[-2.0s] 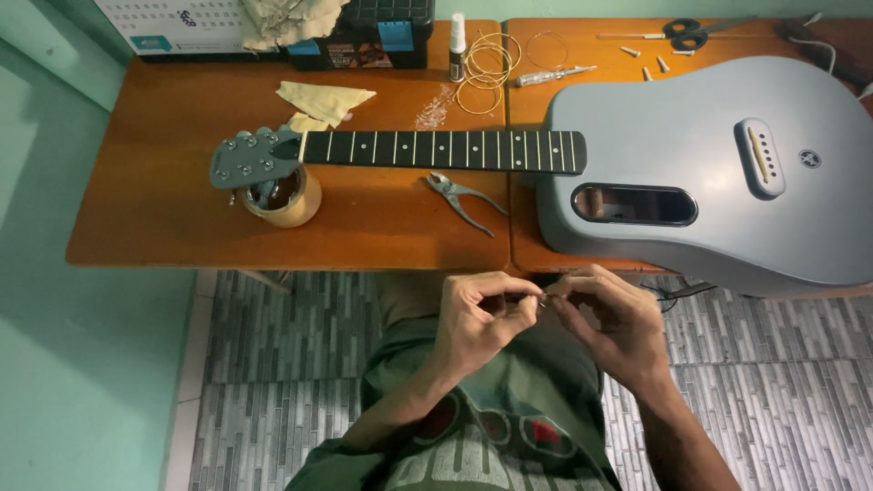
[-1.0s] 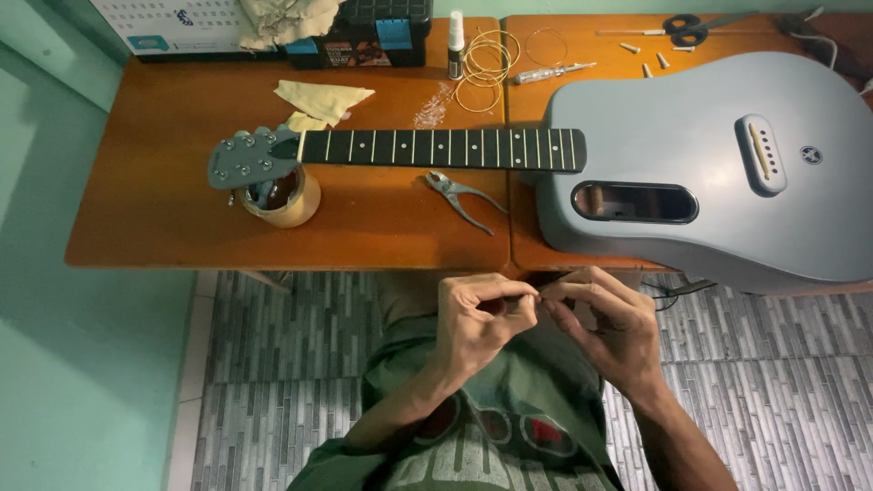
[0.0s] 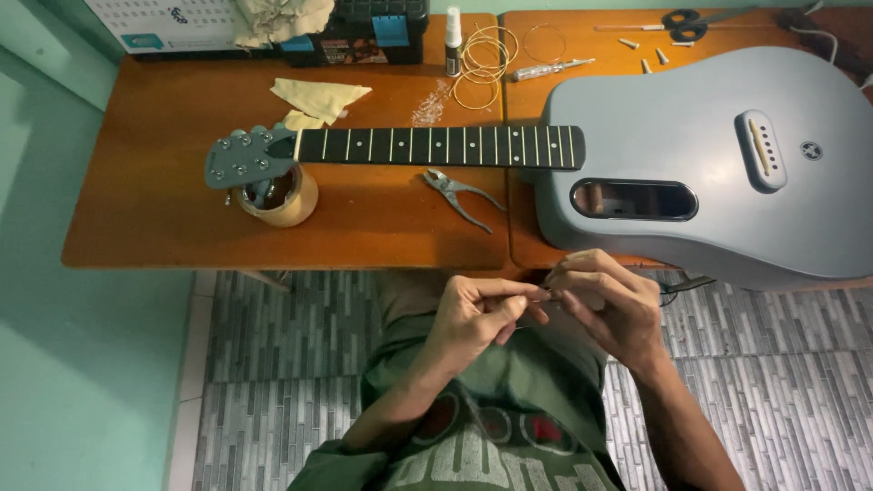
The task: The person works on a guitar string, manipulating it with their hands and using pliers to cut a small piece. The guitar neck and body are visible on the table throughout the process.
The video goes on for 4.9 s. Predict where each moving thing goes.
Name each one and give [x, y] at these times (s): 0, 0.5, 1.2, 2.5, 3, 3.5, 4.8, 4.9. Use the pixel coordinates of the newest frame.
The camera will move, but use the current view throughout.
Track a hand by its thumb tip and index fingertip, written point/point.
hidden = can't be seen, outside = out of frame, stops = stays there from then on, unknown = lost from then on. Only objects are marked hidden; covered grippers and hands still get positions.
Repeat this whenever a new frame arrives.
thin coiled guitar string: [543, 301] [544, 295] [538, 291] [543, 282] [540, 287] [545, 292] stops
left hand: [528, 303]/[543, 292] [535, 301]/[542, 294] [526, 293]/[538, 290] [539, 289]/[546, 262] [535, 292]/[544, 281] [539, 295]/[555, 294] [543, 315]/[549, 307] [544, 319]/[549, 310]
right hand: [546, 291]/[547, 283] [548, 295]/[548, 287] [546, 300]/[543, 293] [549, 291]/[555, 286] [539, 294]/[541, 291] [565, 295]/[565, 300] [580, 329]/[557, 318] [576, 325]/[555, 319]

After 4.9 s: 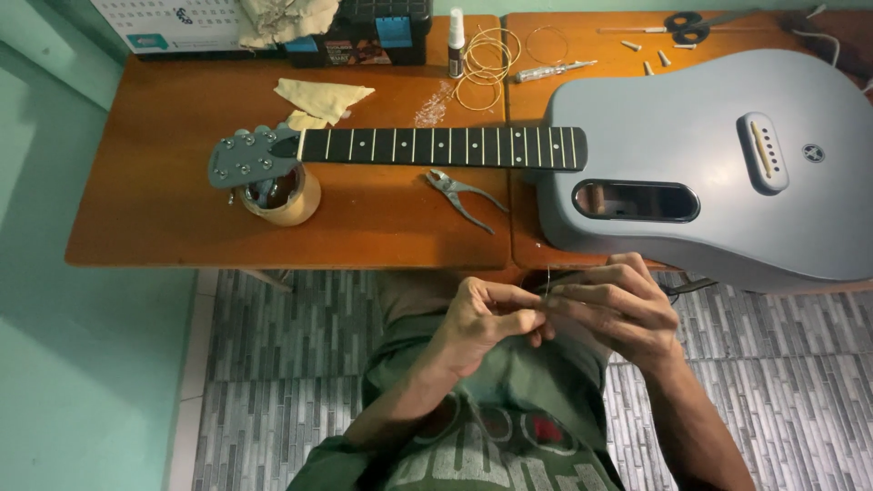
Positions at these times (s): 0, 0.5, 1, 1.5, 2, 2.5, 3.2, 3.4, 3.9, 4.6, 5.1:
thin coiled guitar string: [547, 293] [544, 292] [543, 292] [538, 290] [549, 296] [545, 299] [536, 298] [539, 297] [547, 304] [532, 284] [514, 278]
left hand: [544, 318]/[550, 309] [545, 315]/[548, 309] [546, 316]/[546, 315] [540, 312]/[546, 303] [543, 293]/[547, 264] [545, 298]/[545, 289] [534, 300]/[535, 300] [531, 295]/[536, 303] [544, 303]/[550, 312] [542, 332]/[553, 316] [539, 322]/[549, 310]
right hand: [576, 323]/[555, 318] [559, 311]/[550, 307] [560, 323]/[547, 317] [565, 324]/[552, 316] [571, 292]/[569, 297] [564, 289]/[562, 287] [550, 302]/[552, 302] [559, 295]/[550, 295] [558, 301]/[551, 316] [548, 314]/[548, 321] [546, 311]/[545, 315]

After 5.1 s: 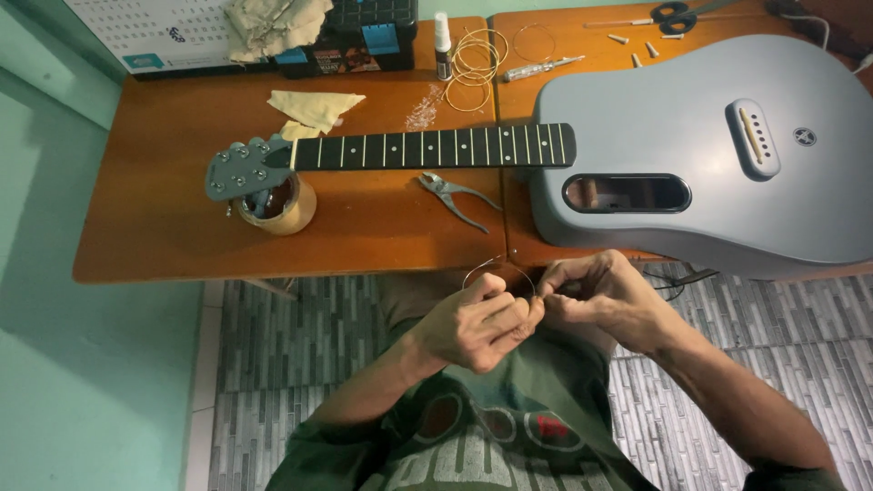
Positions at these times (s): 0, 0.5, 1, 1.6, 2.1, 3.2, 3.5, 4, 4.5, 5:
thin coiled guitar string: [507, 277] [509, 276] [525, 281] [531, 287] [538, 295] [538, 293] [536, 293] [526, 294] [523, 304] [517, 302]
left hand: [533, 320]/[543, 308] [542, 317]/[543, 303] [542, 309]/[541, 296] [537, 306]/[537, 302] [527, 288]/[538, 301] [533, 299]/[535, 301] [532, 298]/[534, 299] [517, 287]/[517, 288] [522, 294]/[519, 292] [514, 278]/[513, 273]
right hand: [540, 309]/[540, 312] [540, 303]/[544, 310] [543, 298]/[547, 304] [540, 301]/[548, 306] [547, 303]/[549, 306] [537, 305]/[545, 308] [545, 303]/[551, 305] [539, 310]/[546, 282] [551, 318]/[543, 314] [554, 312]/[541, 278]

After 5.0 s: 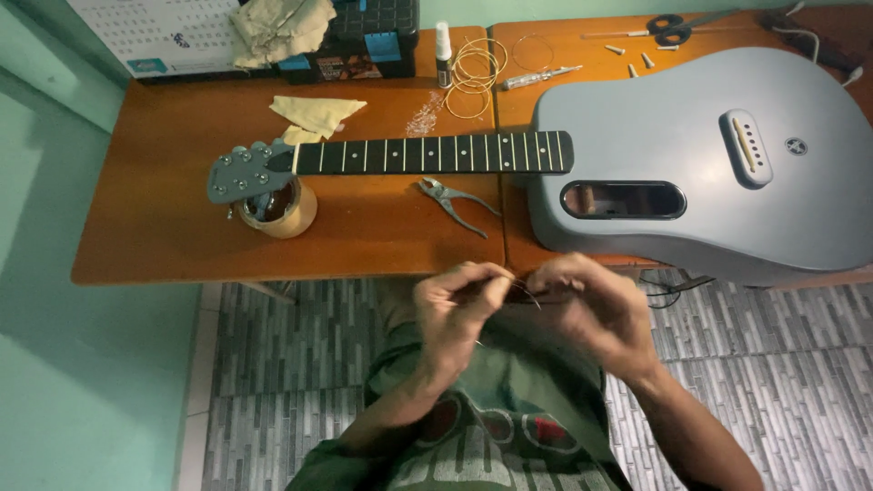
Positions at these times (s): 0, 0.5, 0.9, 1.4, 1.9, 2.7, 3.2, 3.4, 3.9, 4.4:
thin coiled guitar string: [516, 303] [471, 293] [441, 280] [443, 297] [443, 300] [488, 305] [495, 307] stops
metal pliers: [453, 200] [502, 205] [524, 243] [486, 338] [490, 336] [517, 317] [521, 327] [527, 328] [531, 332] [541, 330]
left hand: [514, 279]/[512, 274] [463, 274]/[458, 266] [436, 270]/[440, 271] [457, 324]/[447, 309] [463, 322]/[458, 319] [484, 319]/[501, 314] [505, 334]/[502, 323] [518, 344]/[511, 326] [512, 347]/[514, 335] [523, 358]/[519, 336]
right hand: [552, 313]/[539, 279] [507, 222]/[510, 199] [512, 276]/[509, 263] [522, 383]/[493, 377] [525, 372]/[492, 359] [520, 326]/[511, 329] [529, 338]/[517, 336] [523, 337]/[517, 331] [544, 350]/[525, 342] [533, 339]/[539, 341]

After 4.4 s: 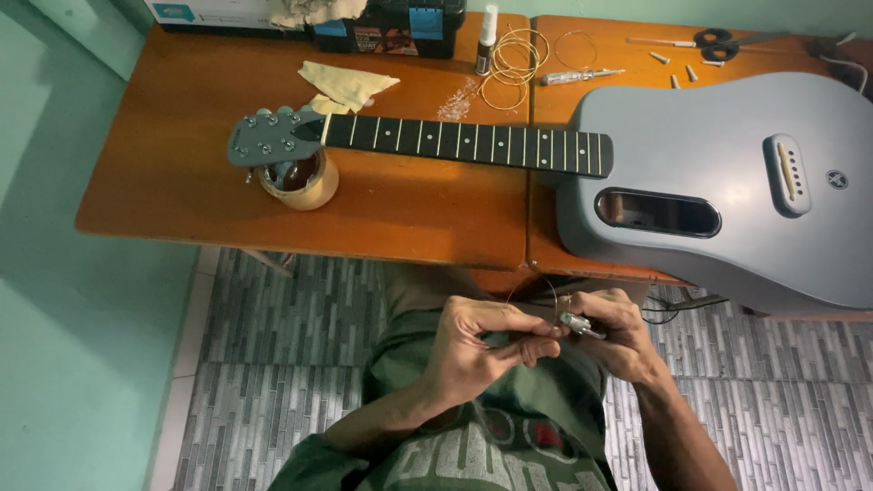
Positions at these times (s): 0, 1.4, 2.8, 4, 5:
left hand: [560, 352]/[557, 330] [554, 345]/[553, 326] [552, 342]/[549, 330] [553, 326]/[538, 285] [544, 320]/[544, 315]
right hand: [562, 335]/[568, 338] [569, 336]/[564, 340] [580, 336]/[575, 341] [579, 327]/[587, 335] [559, 344]/[571, 349]

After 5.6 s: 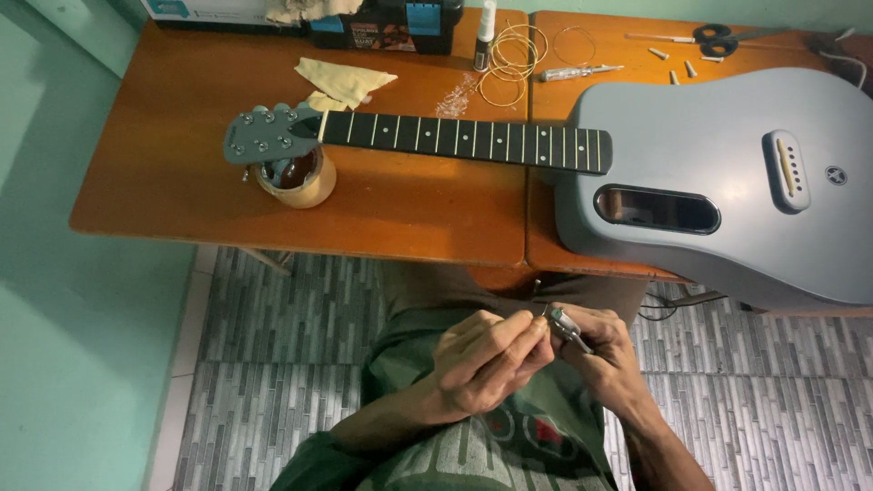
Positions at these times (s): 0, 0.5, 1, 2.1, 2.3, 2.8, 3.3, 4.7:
thin coiled guitar string: [540, 308] [542, 309] [545, 310] [549, 314] [548, 314] [548, 315] [554, 309] [558, 314]
metal pliers: [567, 329] [564, 332] [571, 331] [575, 334] [575, 334] [576, 333] [583, 327] [586, 328]
left hand: [546, 325]/[544, 321] [547, 329]/[540, 318] [548, 329]/[542, 318] [549, 330]/[547, 321] [549, 334]/[546, 323] [548, 331]/[546, 326] [556, 330]/[555, 322] [551, 338]/[566, 331]
right hand: [553, 346]/[571, 352] [549, 336]/[561, 351] [564, 340]/[570, 347] [566, 337]/[576, 350] [562, 335]/[577, 351] [568, 337]/[580, 350] [595, 339]/[579, 331] [602, 335]/[589, 337]

